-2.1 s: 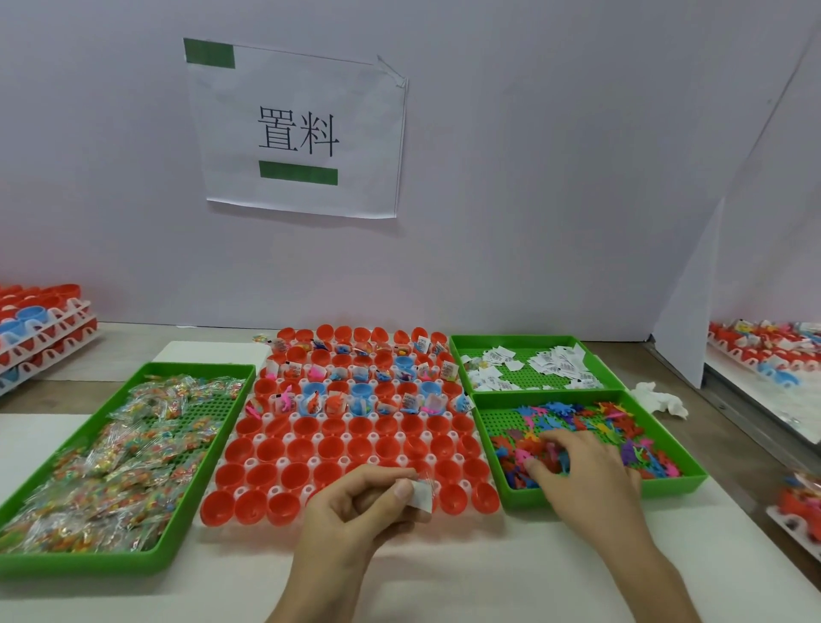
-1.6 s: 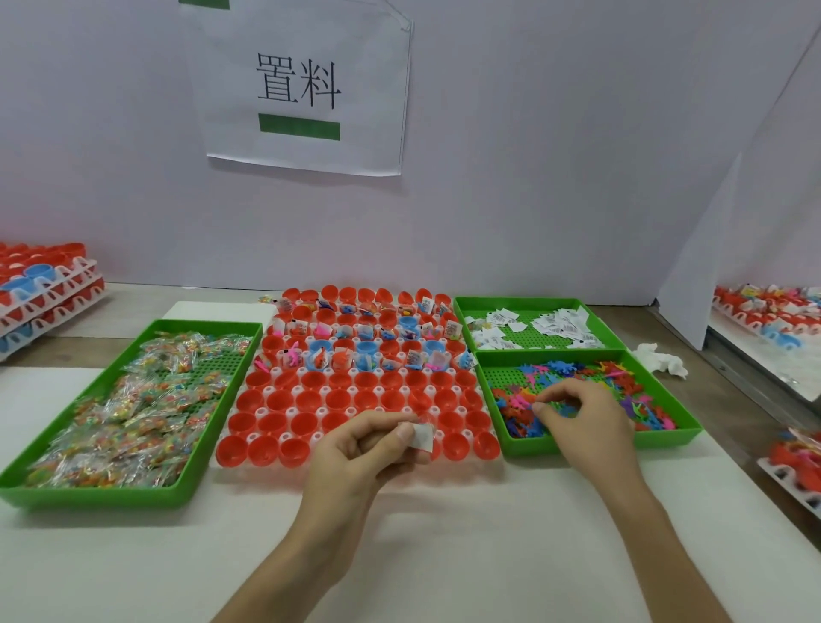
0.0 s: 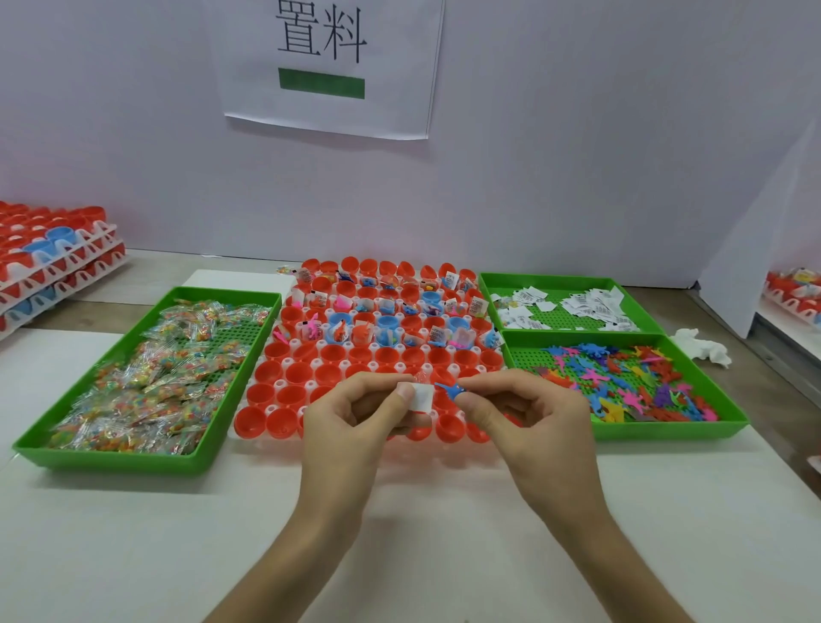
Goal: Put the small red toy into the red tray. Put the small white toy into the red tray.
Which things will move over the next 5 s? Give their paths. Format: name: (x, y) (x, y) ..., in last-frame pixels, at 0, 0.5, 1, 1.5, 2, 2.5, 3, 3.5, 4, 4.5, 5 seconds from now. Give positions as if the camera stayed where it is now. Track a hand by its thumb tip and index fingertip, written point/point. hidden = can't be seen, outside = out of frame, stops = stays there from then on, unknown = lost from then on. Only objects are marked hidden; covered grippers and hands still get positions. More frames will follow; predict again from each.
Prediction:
small white paper slip: (421, 397) (428, 401) (429, 395) (428, 408) (443, 406) (447, 400) (447, 409) (357, 334) (267, 356) (267, 371) (266, 370)
small blue plastic toy: (452, 390) (447, 394) (460, 384) (444, 405) (435, 415) (443, 406) (452, 411) (359, 338) hidden hidden hidden
left hand: (408, 387)/(417, 379) (421, 390)/(430, 384) (420, 386)/(432, 381) (430, 401)/(444, 394) (427, 407)/(446, 404) (454, 412)/(459, 388) (450, 419)/(451, 404) (310, 328)/(324, 332) (381, 390)/(392, 394) (365, 379)/(381, 378) (363, 377)/(376, 383)
right hand: (457, 398)/(460, 385) (452, 403)/(456, 391) (467, 391)/(470, 377) (452, 407)/(449, 393) (441, 418)/(447, 391) (453, 408)/(456, 394) (449, 416)/(451, 397) (366, 334)/(366, 322) (321, 390)/(328, 386) (263, 366)/(259, 363) (262, 368)/(257, 360)

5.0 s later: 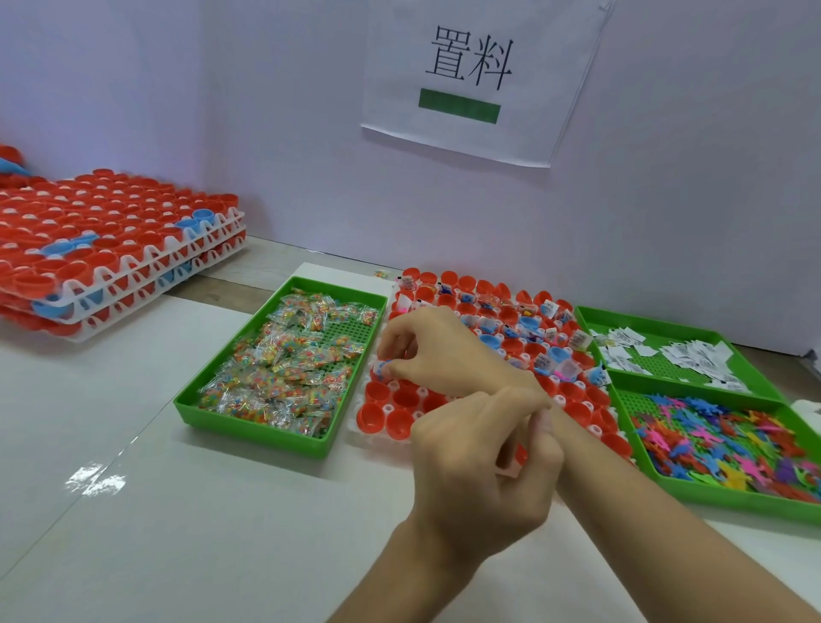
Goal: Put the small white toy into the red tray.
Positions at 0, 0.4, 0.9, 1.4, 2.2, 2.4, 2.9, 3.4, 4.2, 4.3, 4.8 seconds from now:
clear packet of colorful pieces: hidden hidden hidden hidden hidden hidden (289, 321) (317, 321) (427, 336) (435, 338) (439, 335)
left hand: (532, 398)/(537, 406) (531, 399)/(535, 406) (494, 372)/(501, 383) (314, 363)/(312, 331) (295, 348)/(313, 327) (307, 323)/(314, 306) (281, 315)/(295, 301) (309, 309)/(326, 301) (408, 343)/(433, 352) (421, 346)/(439, 357) (420, 348)/(438, 360)
right hand: (379, 367)/(376, 358) (377, 374)/(378, 358) (427, 354)/(422, 370) (669, 346)/(671, 336) (680, 374)/(675, 382) (682, 377)/(687, 384) (678, 373)/(688, 376) (694, 356)/(700, 357) (681, 335)/(682, 351) (684, 357)/(681, 350) (609, 364)/(611, 353)

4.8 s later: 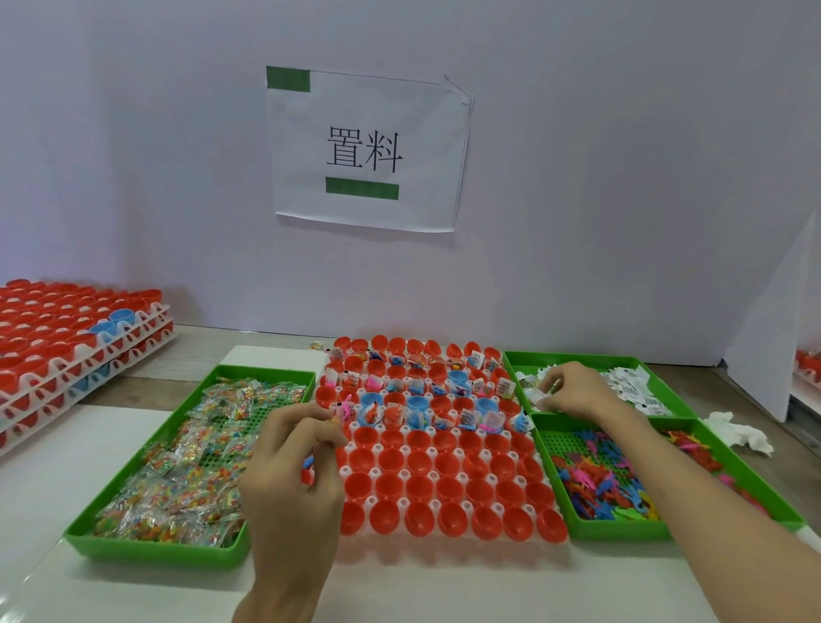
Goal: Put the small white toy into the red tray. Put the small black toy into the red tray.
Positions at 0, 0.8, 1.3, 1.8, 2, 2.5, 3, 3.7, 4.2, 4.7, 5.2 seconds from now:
clear packet of colorful pieces: (341, 416) (343, 419) (386, 445) (465, 485) (470, 485) (492, 500) (493, 506) (495, 514) (492, 518) (486, 513) (484, 515)
small white paper slip: hidden (573, 378) (560, 373) (484, 505) (477, 515) (501, 502) (488, 509) (494, 522) (506, 540) (500, 533) (498, 535)
left hand: (323, 433)/(341, 443) (329, 438)/(348, 436) (381, 443)/(389, 439) (488, 503)/(464, 487) (489, 512)/(466, 484) (492, 525)/(495, 496) (485, 518)/(496, 478) (513, 536)/(502, 511) (523, 559)/(501, 545) (515, 557)/(492, 535) (514, 550)/(495, 531)
right hand: (538, 406)/(538, 395) (578, 372)/(581, 375) (560, 370)/(563, 368) (490, 514)/(495, 500) (475, 526)/(491, 519) (480, 519)/(508, 513) (491, 528)/(514, 521) (492, 529)/(505, 512) (599, 465)/(608, 438) (601, 479)/(604, 476) (619, 449)/(628, 456)

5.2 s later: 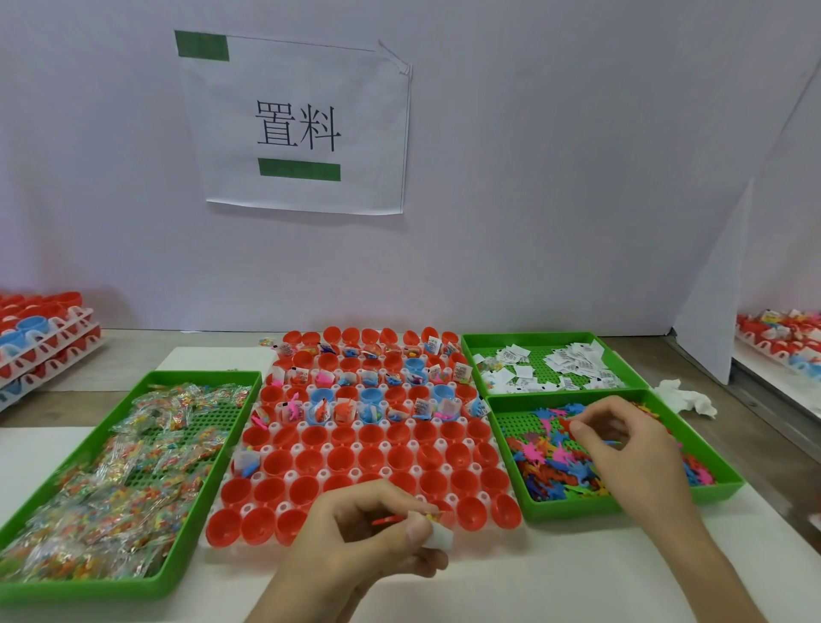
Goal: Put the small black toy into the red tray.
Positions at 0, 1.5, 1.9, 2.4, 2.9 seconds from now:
right hand: (571, 427)/(579, 433) (583, 424)/(576, 420) (574, 425)/(569, 409) (560, 451)/(548, 447) (559, 428)/(555, 412)

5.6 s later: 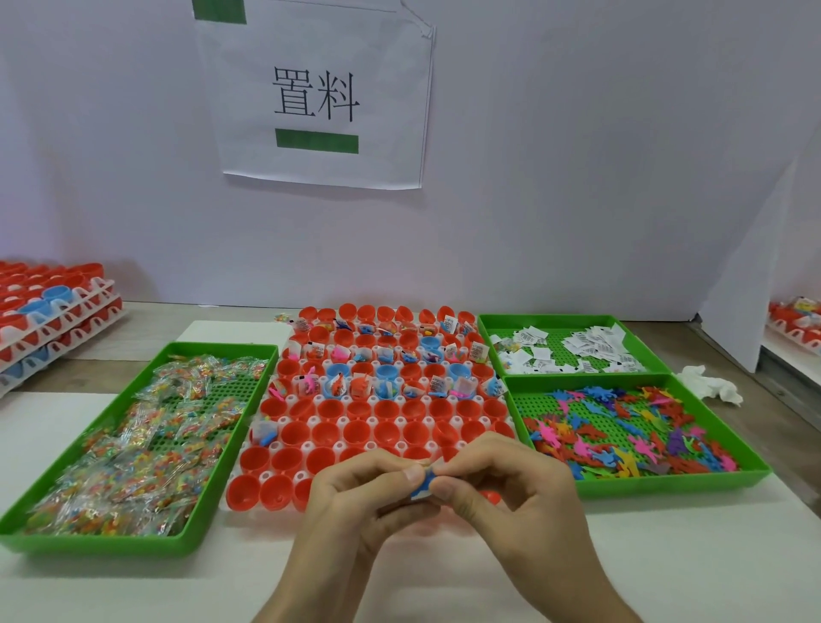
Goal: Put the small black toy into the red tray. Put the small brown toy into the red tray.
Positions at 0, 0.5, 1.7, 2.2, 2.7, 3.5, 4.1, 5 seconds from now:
clear packet of colorful pieces: (430, 469) (433, 457) (283, 421) (289, 432) stops
small white paper slip: (428, 474) (449, 452) hidden hidden hidden (296, 433) stops
small blue plastic toy: (422, 484) (436, 466) (284, 424) hidden hidden (294, 440) stops
left hand: (416, 471)/(421, 463) (440, 480)/(435, 456) (147, 423)/(131, 395) (151, 438)/(130, 409) (159, 429)/(127, 412) (181, 451)/(193, 392) (202, 461)/(204, 415) (96, 416)/(109, 393)
right hand: (437, 480)/(432, 470) (435, 476)/(432, 428) (287, 407)/(279, 413) (283, 425)/(286, 424) (283, 425)/(281, 426) (525, 336)/(518, 345) (555, 371)/(559, 366) (564, 341)/(574, 349)

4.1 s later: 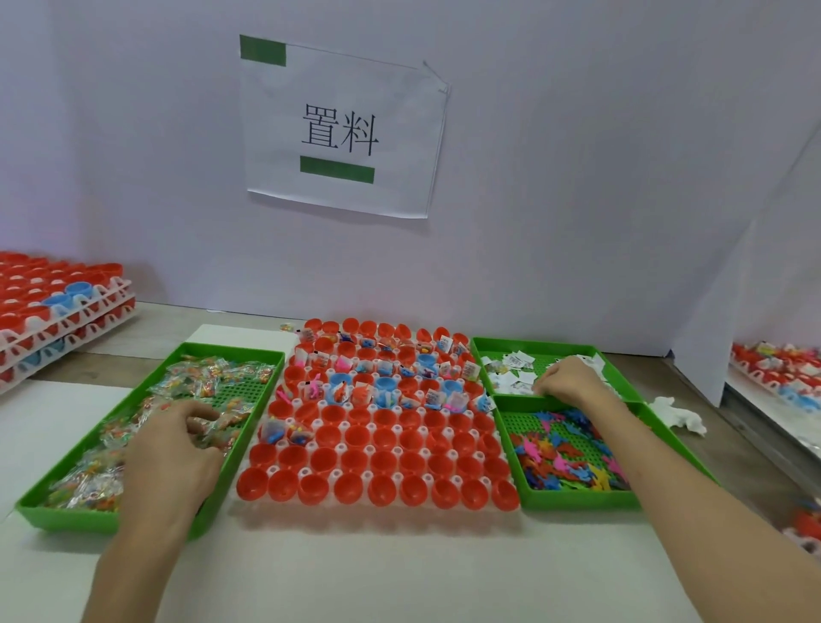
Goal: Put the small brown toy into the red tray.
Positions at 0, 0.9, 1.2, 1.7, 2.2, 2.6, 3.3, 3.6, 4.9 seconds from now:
clear packet of colorful pieces: hidden (147, 398) (152, 398) (247, 383) (394, 436) (426, 450) (436, 472) (441, 482) (433, 485)
white printed paper slip: hidden (552, 368) (562, 358) (494, 366) (456, 455) (433, 469) (442, 475) (450, 484) (443, 478)
left hand: (211, 455)/(216, 411) (128, 402)/(145, 382) (138, 390)/(156, 372) (247, 388)/(237, 368) (382, 441)/(385, 411) (430, 469)/(415, 447) (437, 479)/(438, 461) (452, 489)/(459, 469) (434, 475)/(445, 468)
right hand: (539, 393)/(543, 390) (549, 366)/(557, 374) (565, 360)/(561, 371) (490, 383)/(494, 387) (448, 465)/(452, 457) (423, 485)/(434, 477) (432, 485)/(444, 478) (438, 488)/(449, 486) (544, 437)/(552, 439)

